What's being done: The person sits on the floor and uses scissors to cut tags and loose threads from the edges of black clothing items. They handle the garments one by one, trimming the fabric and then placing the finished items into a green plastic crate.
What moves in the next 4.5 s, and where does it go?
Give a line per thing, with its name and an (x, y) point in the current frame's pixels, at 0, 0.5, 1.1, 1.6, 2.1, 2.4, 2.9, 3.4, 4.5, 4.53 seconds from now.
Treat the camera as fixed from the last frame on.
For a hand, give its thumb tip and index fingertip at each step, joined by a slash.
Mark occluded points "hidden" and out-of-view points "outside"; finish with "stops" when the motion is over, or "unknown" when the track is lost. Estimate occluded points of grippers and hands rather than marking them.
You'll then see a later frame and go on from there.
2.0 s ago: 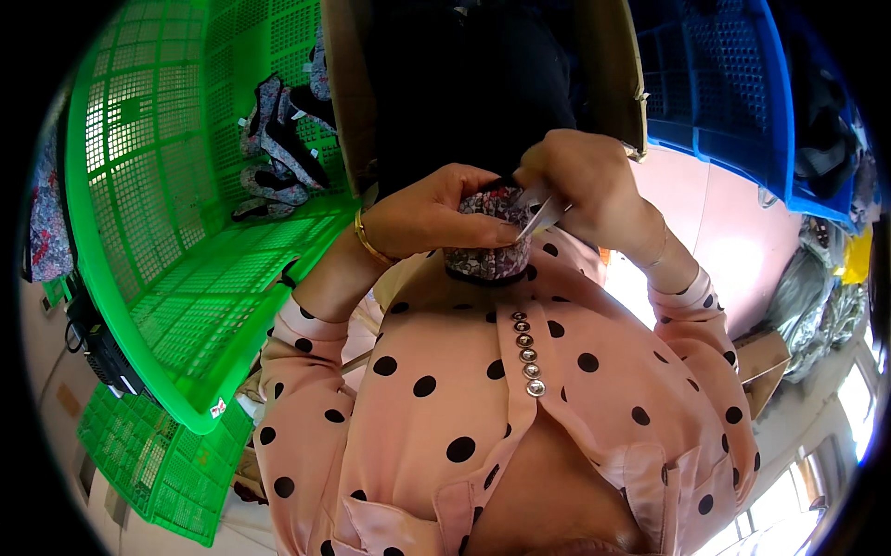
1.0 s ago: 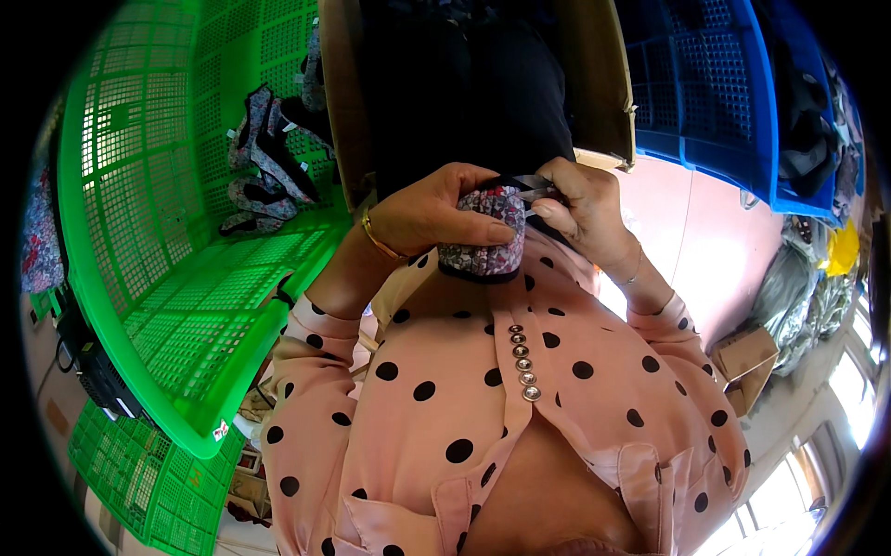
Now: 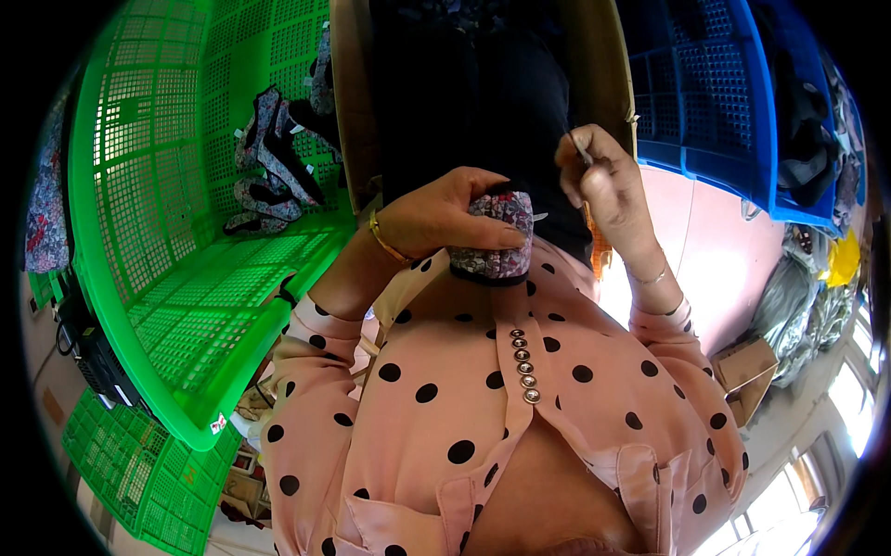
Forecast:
metal thread snips: (581, 150) (632, 120) (549, 206) (538, 215) (559, 163) (557, 146) (587, 144) (567, 149) (575, 110) (572, 110)
floral fabric piece with black lining: (494, 235) (520, 239) (509, 259) (514, 247) (514, 172) (508, 166) (500, 164) (514, 170) (496, 166) (496, 166)
left hand: (521, 245)/(527, 227) (547, 254)/(541, 238) (506, 306)/(519, 239) (510, 286)/(523, 248) (480, 130)/(491, 108) (466, 127)/(477, 112) (471, 125)/(478, 105) (528, 118)/(538, 109) (470, 93)/(465, 58) (474, 115)/(464, 71)
right hand: (573, 177)/(564, 169) (604, 120)/(603, 127) (524, 268)/(511, 235) (530, 284)/(528, 240) (544, 177)/(553, 149) (561, 151)/(567, 126) (588, 149)/(586, 156) (563, 158)/(577, 154) (568, 122)/(563, 128) (565, 121)/(563, 122)

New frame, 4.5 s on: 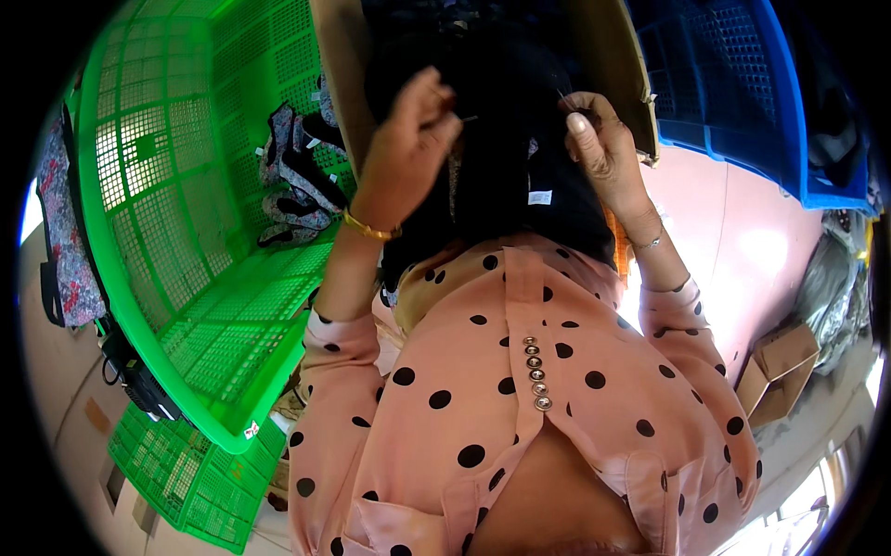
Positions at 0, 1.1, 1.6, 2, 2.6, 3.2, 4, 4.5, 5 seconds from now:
metal thread snips: (567, 103) (600, 236) (591, 232) (594, 231) (578, 212) (568, 260) (533, 59) (578, 148) (584, 59)
floral fabric piece with black lining: (490, 174) (521, 242) (513, 239) (517, 229) (499, 164) (545, 284) (518, 100) (534, 149) (531, 99)
left hand: (460, 125)/(444, 79) (464, 208)/(449, 225) (498, 160)/(485, 169) (516, 285)/(498, 257) (567, 249)/(527, 208) (534, 323)/(543, 288) (505, 96)/(496, 80) (513, 145)/(515, 119) (511, 94)/(507, 59)
right hand: (558, 118)/(562, 116) (580, 251)/(573, 227) (570, 247)/(561, 223) (568, 239)/(565, 218) (556, 213)/(560, 193) (554, 329)/(547, 289) (516, 92)/(529, 91) (552, 181)/(560, 138) (540, 83)/(564, 73)

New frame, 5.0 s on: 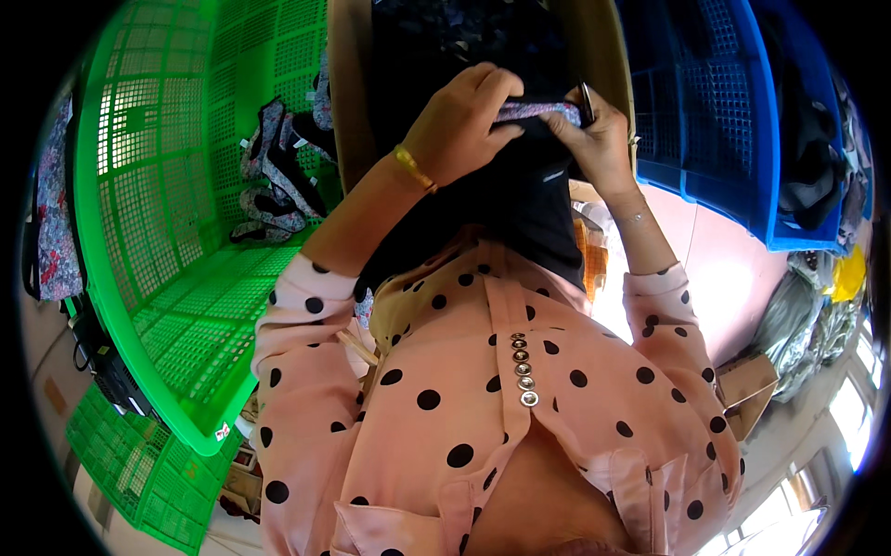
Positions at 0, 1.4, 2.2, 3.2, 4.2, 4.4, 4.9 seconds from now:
metal thread snips: (586, 103) (574, 131) (559, 172) (589, 212) (572, 237) (556, 236) (564, 205)
floral fabric piece with black lining: hidden (322, 149) (466, 221) (496, 252) stops
left hand: (515, 126)/(519, 94) (337, 151)/(330, 149) (473, 262)/(480, 250) (531, 223)/(526, 221) (521, 195)/(511, 205) (524, 194)/(515, 203) (510, 177)/(512, 191)
right hand: (541, 119)/(565, 113) (572, 127)/(552, 154) (535, 201)/(529, 186) (579, 228)/(574, 220) (572, 245)/(581, 244) (551, 248)/(573, 244) (556, 224)/(566, 228)

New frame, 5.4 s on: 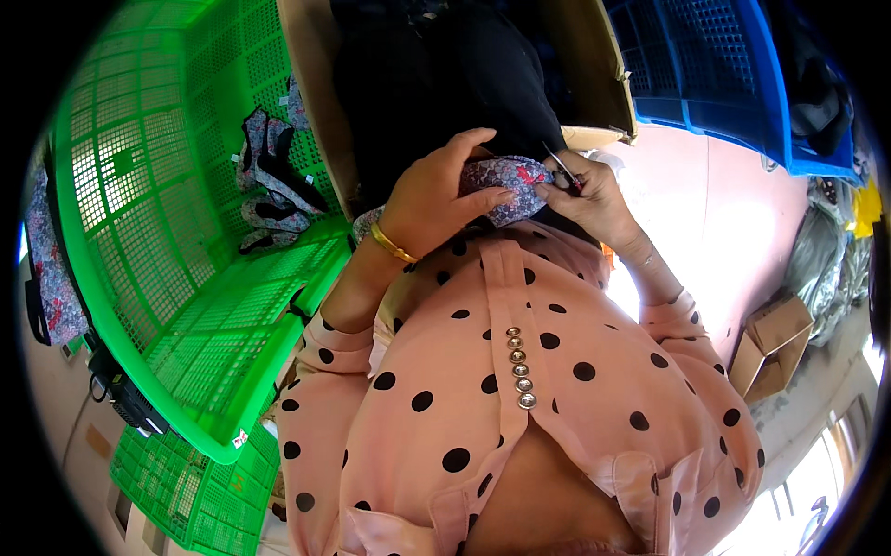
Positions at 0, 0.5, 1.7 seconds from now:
metal thread snips: (564, 170) (600, 92) (563, 156)
floral fabric piece with black lining: (487, 192) (437, 145) (486, 130)
left hand: (510, 211)/(493, 138) (419, 111)/(429, 65) (502, 120)/(497, 105)
right hand: (536, 192)/(546, 183) (562, 105)/(542, 92) (577, 169)/(562, 174)

